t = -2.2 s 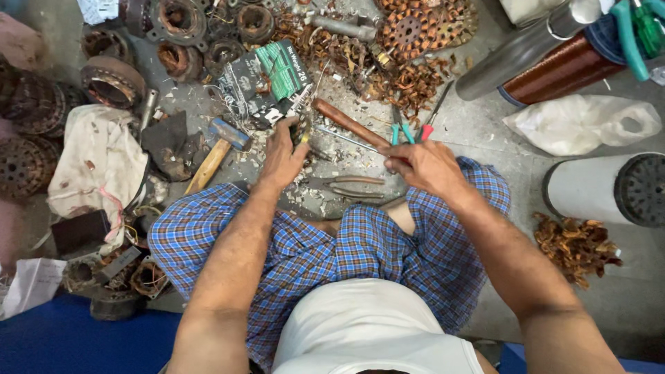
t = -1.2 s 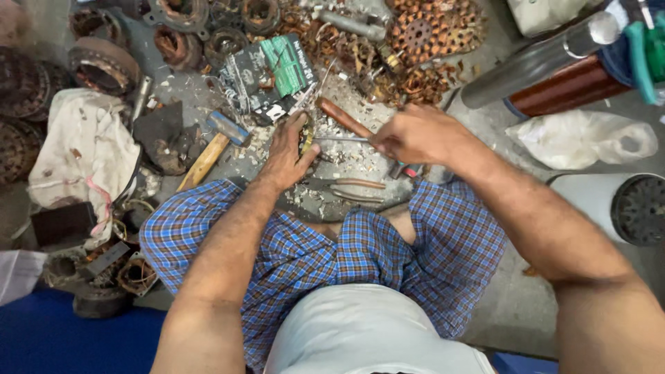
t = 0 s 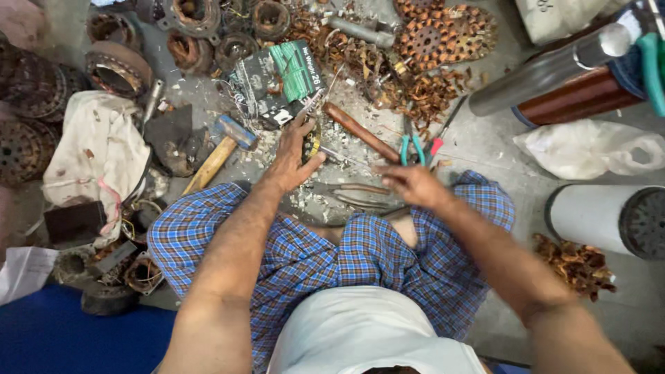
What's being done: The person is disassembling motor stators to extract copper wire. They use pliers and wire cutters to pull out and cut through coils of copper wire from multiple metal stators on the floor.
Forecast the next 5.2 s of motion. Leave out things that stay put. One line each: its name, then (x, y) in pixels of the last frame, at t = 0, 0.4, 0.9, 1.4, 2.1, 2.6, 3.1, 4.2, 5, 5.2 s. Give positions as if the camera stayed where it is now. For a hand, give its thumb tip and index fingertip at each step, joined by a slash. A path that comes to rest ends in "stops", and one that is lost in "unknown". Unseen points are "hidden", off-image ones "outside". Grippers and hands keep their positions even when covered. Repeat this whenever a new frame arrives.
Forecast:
long screwdriver with red handle: (368, 166) (385, 165) (357, 151) (379, 151) (378, 149) (379, 153) (373, 144) (378, 171) stops
right hand: (381, 181)/(370, 169) (406, 180)/(398, 169) (369, 159)/(355, 150) (397, 162)/(388, 157) (399, 159)/(390, 155) (400, 164)/(391, 155) (386, 144)/(373, 149) (402, 186)/(392, 173) (398, 178)/(389, 168) (394, 179)/(385, 169)

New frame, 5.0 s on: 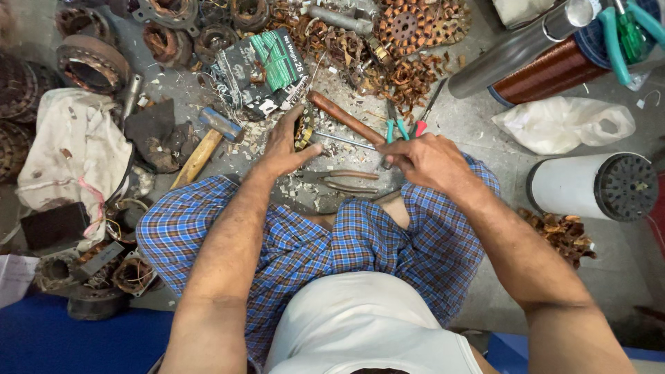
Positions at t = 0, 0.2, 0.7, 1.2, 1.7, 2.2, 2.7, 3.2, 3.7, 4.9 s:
long screwdriver with red handle: (373, 149) (369, 150) (368, 149) (368, 149) (368, 152) (360, 140) (362, 145) (363, 152) (364, 159) (363, 136)
right hand: (389, 160)/(380, 150) (385, 161)/(376, 151) (389, 160)/(380, 156) (388, 165)/(376, 156) (396, 168)/(380, 159) (377, 149)/(364, 145) (379, 159)/(368, 148) (378, 164)/(364, 155) (384, 177)/(370, 162) (392, 144)/(377, 138)

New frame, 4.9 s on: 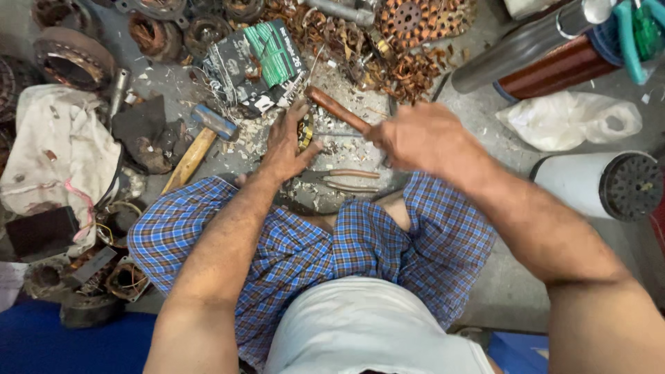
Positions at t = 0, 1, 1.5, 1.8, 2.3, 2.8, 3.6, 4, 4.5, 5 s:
long screwdriver with red handle: (366, 136) (375, 158) (375, 152) (370, 140) (374, 156) (376, 157) (372, 158) (376, 144) (373, 157) (366, 163)
right hand: (396, 145)/(381, 138) (392, 171)/(380, 162) (402, 165)/(383, 154) (408, 153)/(384, 144) (403, 171)/(385, 162) (400, 171)/(386, 161) (389, 169)/(377, 161) (381, 157)/(369, 151) (388, 172)/(373, 163) (380, 179)/(362, 163)

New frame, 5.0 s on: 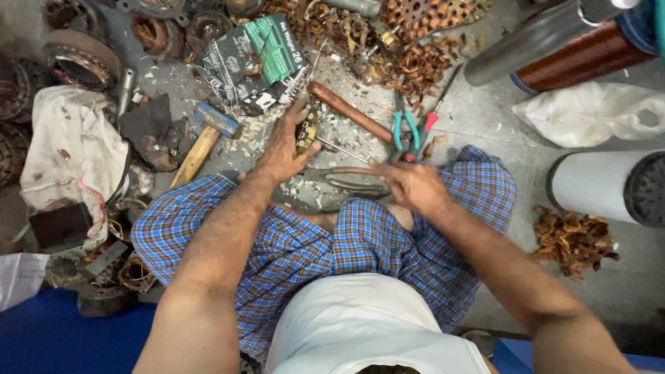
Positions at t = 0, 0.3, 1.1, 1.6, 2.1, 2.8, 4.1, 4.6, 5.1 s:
long screwdriver with red handle: (368, 162) (373, 166) (376, 161) (372, 159) (366, 150) (367, 160) (370, 134) (366, 149) (368, 156)
left hand: (323, 149)/(305, 104) (318, 140)/(292, 117) (325, 148)/(301, 108) (326, 151)/(301, 107) (325, 147)/(299, 100) (328, 156)/(304, 103) (319, 148)/(303, 101) (321, 148)/(305, 100) (323, 160)/(309, 103)
right hand: (382, 178)/(363, 162) (394, 182)/(382, 172) (397, 178)/(385, 168) (392, 167)/(376, 159) (394, 154)/(380, 152) (376, 175)/(360, 162) (389, 141)/(370, 138) (380, 160)/(364, 149) (384, 169)/(369, 157)

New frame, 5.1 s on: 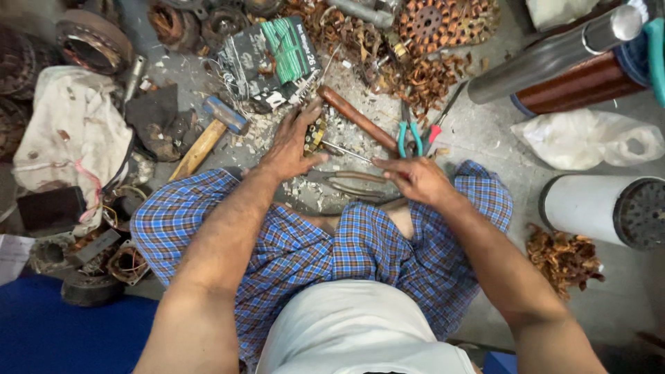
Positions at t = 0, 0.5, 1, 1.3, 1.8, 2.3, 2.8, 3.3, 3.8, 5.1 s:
small round motor stator with copper coils: (314, 132) (311, 125) (313, 128) (315, 127) (315, 128) (314, 127) (315, 126) (280, 108) (269, 102) (277, 97)
long screwdriver with red handle: (372, 161) (384, 154) (380, 156) (385, 161) (382, 158) (377, 139) (379, 154) (386, 178) (353, 186) (322, 207)
teal-handled long-nose pliers: (407, 130) (407, 130) (407, 130) (407, 130) (407, 130) (407, 130) (407, 130) (407, 130) (407, 130) (353, 148)
left hand: (326, 162)/(317, 103) (331, 141)/(302, 99) (332, 145)/(308, 100) (334, 145)/(309, 100) (335, 144)/(309, 100) (333, 148)/(309, 101) (333, 149)/(311, 102) (288, 105)/(278, 102) (230, 88)/(247, 90) (245, 87)/(253, 87)
right hand: (387, 175)/(374, 162) (401, 167)/(388, 155) (401, 165)/(389, 157) (404, 174)/(393, 162) (400, 165)/(385, 161) (397, 147)/(383, 148) (392, 172)/(382, 159) (405, 179)/(403, 171) (362, 186)/(367, 176) (359, 165)/(363, 150)

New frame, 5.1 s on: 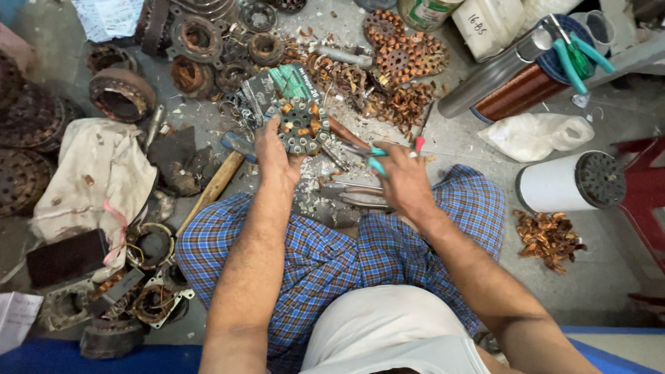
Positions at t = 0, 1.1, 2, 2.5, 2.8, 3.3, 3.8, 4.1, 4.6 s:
small round motor stator with copper coils: (299, 126) (299, 133) (310, 132) (321, 162) (322, 163) (320, 160) (303, 155) (309, 146) (307, 147)
teal-handled long-nose pliers: (371, 157) (345, 161) (366, 177) (356, 166) (356, 159) (382, 148) (420, 125) (377, 156) (362, 160)
left hand: (275, 119)/(277, 120) (281, 116)/(267, 128) (285, 114)/(285, 109) (331, 136)/(324, 131) (331, 134)/(322, 133) (315, 129)/(314, 127) (275, 125)/(277, 130) (282, 123)/(278, 133) (281, 126)/(280, 133)
right hand: (374, 174)/(375, 162) (344, 180)/(360, 168) (374, 183)/(374, 203) (352, 170)/(356, 191) (351, 169)/(351, 181) (381, 154)/(376, 174) (418, 142)/(424, 133) (389, 173)/(381, 160) (372, 172)/(369, 155)

